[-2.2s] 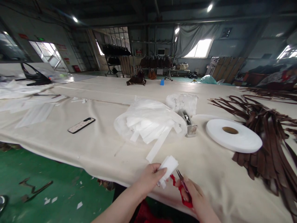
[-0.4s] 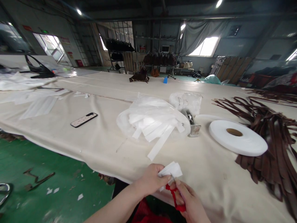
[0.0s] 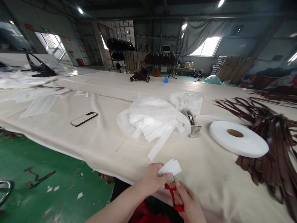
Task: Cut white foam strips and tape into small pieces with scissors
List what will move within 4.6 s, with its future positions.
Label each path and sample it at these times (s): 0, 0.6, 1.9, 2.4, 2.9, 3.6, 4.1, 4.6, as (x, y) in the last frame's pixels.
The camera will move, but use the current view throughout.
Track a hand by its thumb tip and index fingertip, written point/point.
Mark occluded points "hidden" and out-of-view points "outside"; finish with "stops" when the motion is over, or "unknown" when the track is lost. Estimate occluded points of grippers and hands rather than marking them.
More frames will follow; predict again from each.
red-handled scissors: (174, 191) (173, 193) (173, 188) (168, 180) (174, 176) (183, 172) (188, 169) (187, 169)
left hand: (172, 175)/(165, 179) (174, 179)/(168, 181) (173, 174)/(170, 178) (171, 171)/(166, 172) (170, 166)/(165, 169) (170, 171)/(164, 176) (171, 168)/(167, 173) (176, 168)/(172, 173)
right hand: (177, 181)/(172, 190) (177, 182)/(172, 195) (175, 175)/(177, 188) (168, 167)/(172, 181) unknown

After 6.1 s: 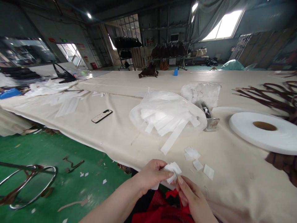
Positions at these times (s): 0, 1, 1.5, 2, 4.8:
red-handled scissors: (176, 188) (176, 204) (208, 183) (233, 167) hidden
bundle of white foam strips: (171, 172) (172, 195) (177, 209) (188, 148) hidden
small plastic bag of white pieces: (201, 94) (201, 94) (201, 94) (201, 94) (194, 91)
left hand: (176, 176)/(174, 179) (178, 200)/(179, 202) (182, 212)/(180, 213) (188, 150)/(189, 148) (201, 75)/(200, 83)
right hand: (179, 177)/(181, 194) (178, 190)/(179, 210) unknown

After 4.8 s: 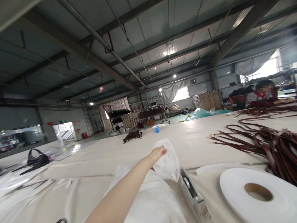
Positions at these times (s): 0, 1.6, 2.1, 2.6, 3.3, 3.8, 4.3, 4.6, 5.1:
red-handled scissors: hidden outside outside (257, 216) outside outside outside hidden hidden
large white tape roll: (260, 195) (260, 195) (260, 195) (262, 198) (263, 196) outside outside outside outside
large plastic bag of white strips: (146, 198) hidden (110, 197) stops

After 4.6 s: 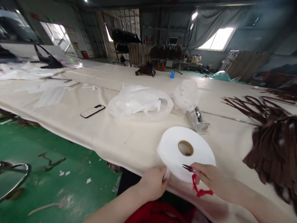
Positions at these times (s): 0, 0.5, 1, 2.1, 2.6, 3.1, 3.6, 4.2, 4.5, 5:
red-handled scissors: (195, 179) (208, 195) (182, 174) (196, 179) (191, 175) (196, 176) (194, 178) (195, 181) stops
left hand: (167, 181)/(166, 178) (161, 161)/(160, 151) (151, 148)/(148, 144) (119, 125)/(119, 127) (162, 179)/(166, 170) (168, 173)/(169, 168) (175, 178)/(177, 173) (181, 181)/(184, 177) stops
right hand: (197, 171)/(193, 176) (196, 182)/(203, 191) (183, 183)/(182, 157) (199, 183)/(187, 157) (184, 180)/(184, 154) (187, 172)/(192, 175) (191, 177)/(195, 178) (196, 182)/(197, 181) (197, 183)/(199, 181) (197, 184)/(198, 183)

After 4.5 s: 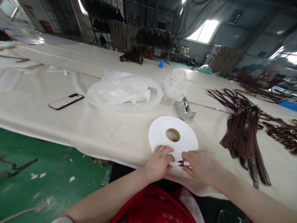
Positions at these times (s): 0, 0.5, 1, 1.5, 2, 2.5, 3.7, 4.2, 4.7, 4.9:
red-handled scissors: (185, 164) (184, 165) (179, 166) (178, 166) (176, 170) (176, 171) (186, 179) (185, 171) (178, 171) (177, 173)
large white tape roll: (173, 138) (173, 137) (173, 138) (174, 137) (177, 140) (178, 143) stops
left hand: (171, 166)/(174, 162) (171, 165)/(174, 164) (170, 166)/(174, 164) (173, 166)/(176, 163) (171, 167)/(174, 168) (171, 172)/(174, 173) (168, 171)/(175, 168) (170, 173)/(175, 169) (169, 173)/(175, 170) (168, 170)/(175, 169)
right hand: (186, 166)/(187, 164) (185, 166)/(186, 165) (181, 166)/(181, 167) (180, 164)/(180, 165) (179, 168)/(178, 170) (179, 172)/(179, 172) (188, 178)/(190, 178) (186, 173)/(189, 173) (181, 173)/(180, 172) (180, 174)/(180, 172)

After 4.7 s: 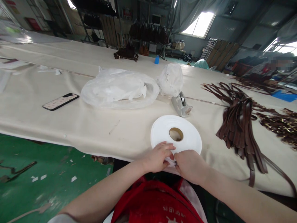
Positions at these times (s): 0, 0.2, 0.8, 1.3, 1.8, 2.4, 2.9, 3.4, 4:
red-handled scissors: (176, 163) (175, 164) (175, 166) (174, 165) (174, 166) (183, 163) (175, 164) (174, 162) hidden
left hand: (167, 165)/(173, 161) (166, 162)/(173, 161) (168, 162)/(172, 162) (167, 162)/(171, 161) (168, 163)/(172, 162) (166, 163)/(171, 161) (165, 164)/(171, 162) (166, 163)/(171, 162) (168, 171)/(172, 146)
right hand: (178, 164)/(178, 163) (177, 165)/(178, 163) (177, 165)/(178, 163) (177, 165)/(176, 163) (176, 165)/(175, 163) (185, 163)/(188, 163) (178, 163)/(178, 163) (176, 163)/(175, 161) (179, 172)/(181, 172)

